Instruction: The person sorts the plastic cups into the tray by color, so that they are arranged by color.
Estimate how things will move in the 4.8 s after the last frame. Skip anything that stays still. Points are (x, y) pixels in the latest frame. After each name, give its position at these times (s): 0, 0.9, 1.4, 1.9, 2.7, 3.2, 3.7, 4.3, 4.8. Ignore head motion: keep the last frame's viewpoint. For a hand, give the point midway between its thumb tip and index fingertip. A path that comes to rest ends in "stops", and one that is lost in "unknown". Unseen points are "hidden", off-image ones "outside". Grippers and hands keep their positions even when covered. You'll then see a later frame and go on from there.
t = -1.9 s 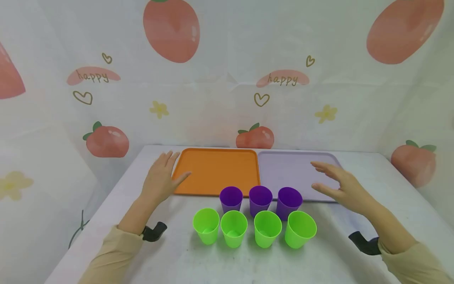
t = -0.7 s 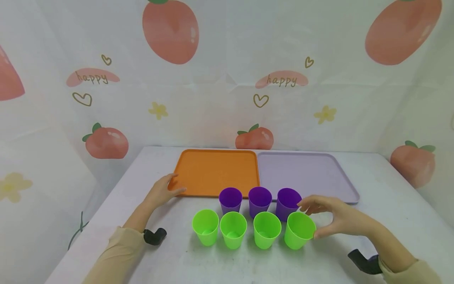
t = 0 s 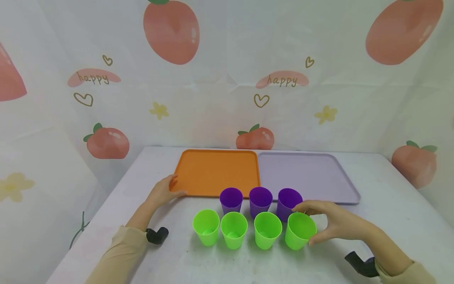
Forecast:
green plastic cup: (300, 231) (304, 222) (304, 214) (301, 203) (284, 184) (268, 176) (251, 166) (234, 165) (219, 166)
right hand: (300, 228) (306, 219) (306, 211) (302, 201) (285, 183) (267, 175) (249, 164) (231, 161) (215, 163)

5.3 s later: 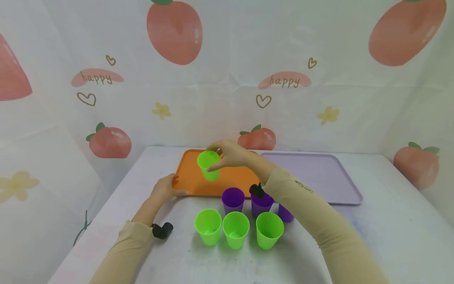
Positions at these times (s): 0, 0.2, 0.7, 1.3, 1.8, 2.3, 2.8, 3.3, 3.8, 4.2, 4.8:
green plastic cup: (209, 166) (206, 166) (197, 169) (193, 176) stops
right hand: (204, 163) (200, 162) (191, 166) (187, 172) (188, 174) (189, 164) (202, 153) (230, 164) (255, 185) (268, 205) (274, 221)

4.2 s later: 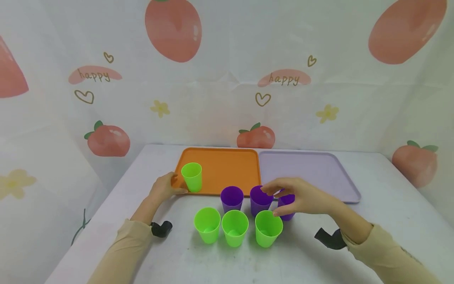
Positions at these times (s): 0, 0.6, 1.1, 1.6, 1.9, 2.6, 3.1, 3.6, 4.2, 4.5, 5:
green plastic cup: (268, 229) (268, 229) (268, 229) (268, 229) (268, 229) (269, 226) (271, 221) (273, 215) (275, 210) (274, 205) (268, 188)
right hand: (267, 204) (273, 220) (270, 224) (268, 226) (267, 226) (268, 224) (272, 219) (273, 214) (275, 207) (275, 202) (269, 183)

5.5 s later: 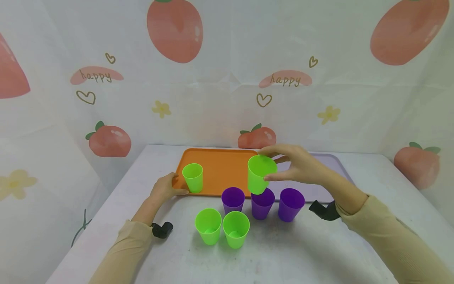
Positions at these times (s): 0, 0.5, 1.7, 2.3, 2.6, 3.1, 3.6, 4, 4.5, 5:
green plastic cup: (260, 174) (251, 166) (226, 163) (217, 165) (214, 166) (214, 175) (214, 179) stops
right hand: (261, 168) (249, 161) (222, 157) (212, 158) (209, 160) (209, 167) (208, 172) (208, 172) (207, 164) (218, 165)

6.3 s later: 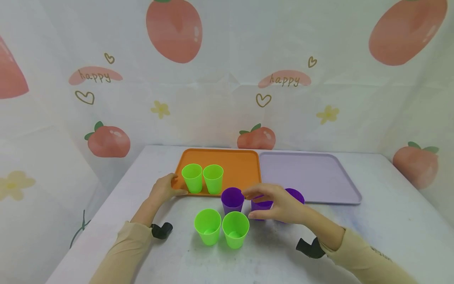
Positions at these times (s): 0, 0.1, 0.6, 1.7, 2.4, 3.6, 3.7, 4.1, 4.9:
green plastic cup: (236, 230) (236, 230) (236, 230) (235, 230) (238, 228) (247, 219) (248, 218) (251, 212) (256, 183)
right hand: (244, 207) (243, 213) (240, 223) (233, 228) (235, 226) (247, 217) (248, 216) (252, 210) (258, 179)

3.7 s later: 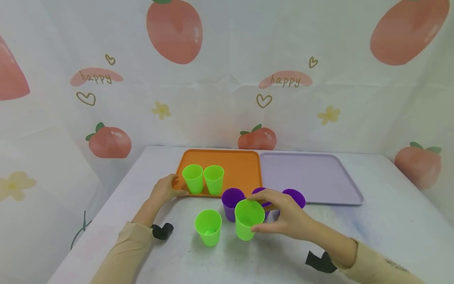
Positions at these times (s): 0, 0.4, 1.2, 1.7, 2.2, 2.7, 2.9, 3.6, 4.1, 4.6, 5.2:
green plastic cup: (249, 219) (252, 213) (256, 184) (254, 170) (249, 166) (247, 164) (245, 164) (242, 166) (240, 167) (239, 172) (238, 177)
right hand: (248, 217) (252, 211) (258, 179) (257, 165) (251, 159) (247, 158) (245, 157) (241, 159) (238, 159) (237, 164) (234, 169)

